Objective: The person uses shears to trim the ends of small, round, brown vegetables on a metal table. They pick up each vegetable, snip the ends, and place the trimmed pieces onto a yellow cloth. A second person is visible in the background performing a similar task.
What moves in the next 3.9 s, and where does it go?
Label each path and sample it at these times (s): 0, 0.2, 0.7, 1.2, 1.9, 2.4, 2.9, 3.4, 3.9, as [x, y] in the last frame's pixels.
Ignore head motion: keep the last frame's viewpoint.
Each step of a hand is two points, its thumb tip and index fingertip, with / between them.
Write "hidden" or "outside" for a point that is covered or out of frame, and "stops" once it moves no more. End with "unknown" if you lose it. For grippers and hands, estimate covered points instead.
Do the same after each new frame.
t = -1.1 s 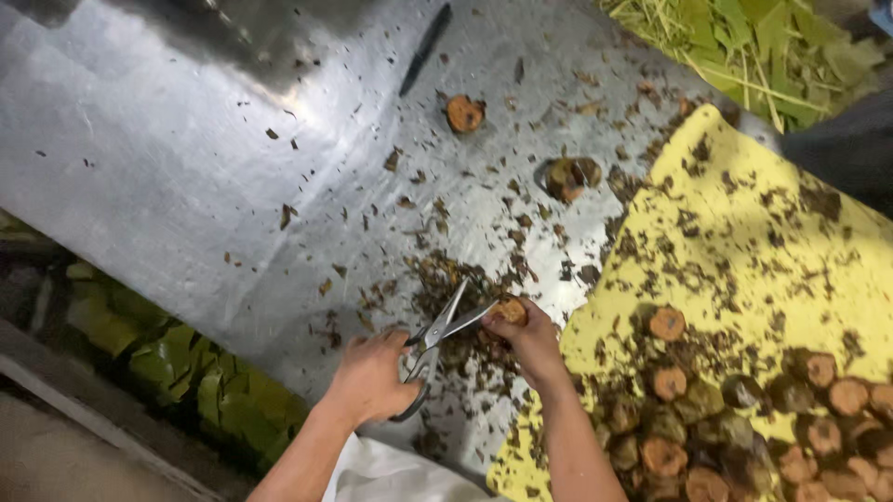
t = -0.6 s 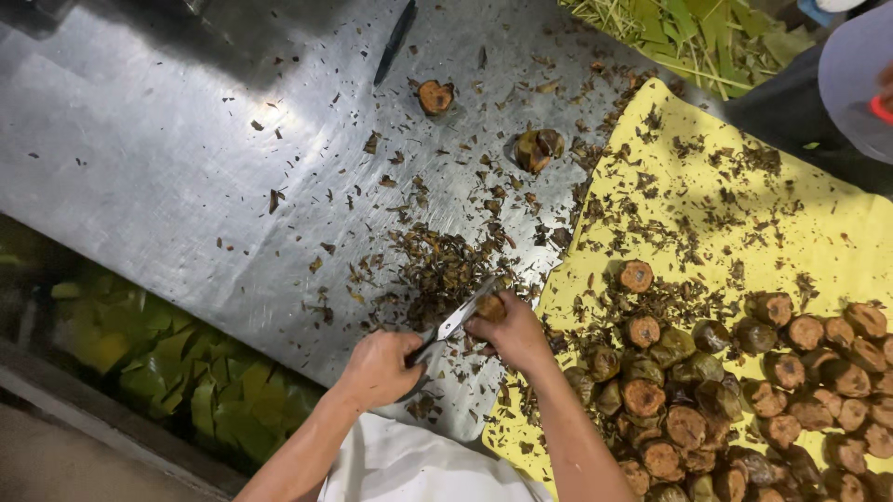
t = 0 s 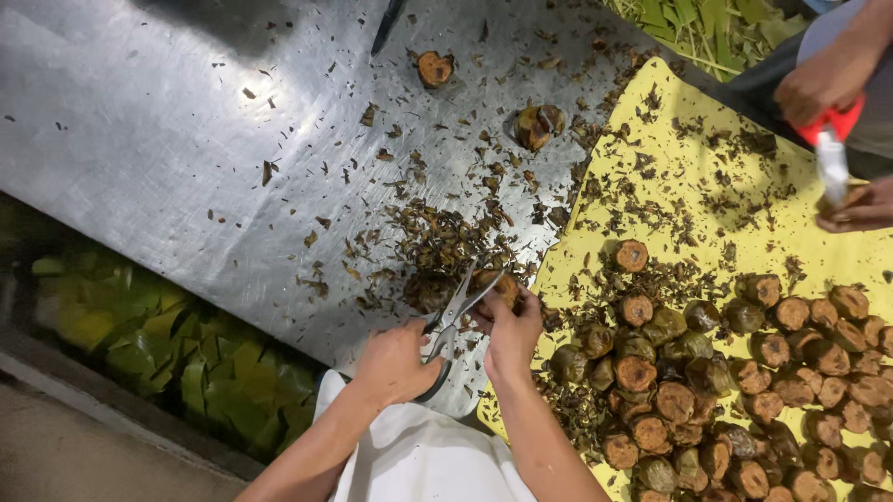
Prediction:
black-handled metal shears: [448, 322] [458, 318] [415, 312] [417, 295] [420, 266] [403, 283] [426, 302] [415, 313] [459, 301]
small round brown vegetable: [497, 290] [506, 293] [689, 375] hidden hidden hidden hidden hidden hidden
small round brown vegetable: [434, 68] [434, 68] [434, 68] [463, 88] [445, 214] [487, 274] [476, 292] [572, 372] [619, 423]
left hand: [436, 358]/[421, 335] [441, 358]/[430, 350] [404, 338]/[394, 330] [370, 335]/[355, 326] [420, 307]/[400, 287] [393, 327]/[386, 301] [399, 339]/[395, 324] [398, 343]/[395, 300] [442, 331]/[433, 302]
right hand: [490, 293]/[506, 285] [498, 292]/[518, 283] [667, 364]/[693, 351] [470, 112]/[498, 111] [452, 231]/[473, 210] [495, 267]/[499, 254] [471, 292]/[484, 270] [575, 374]/[576, 362] [689, 391]/[696, 391]

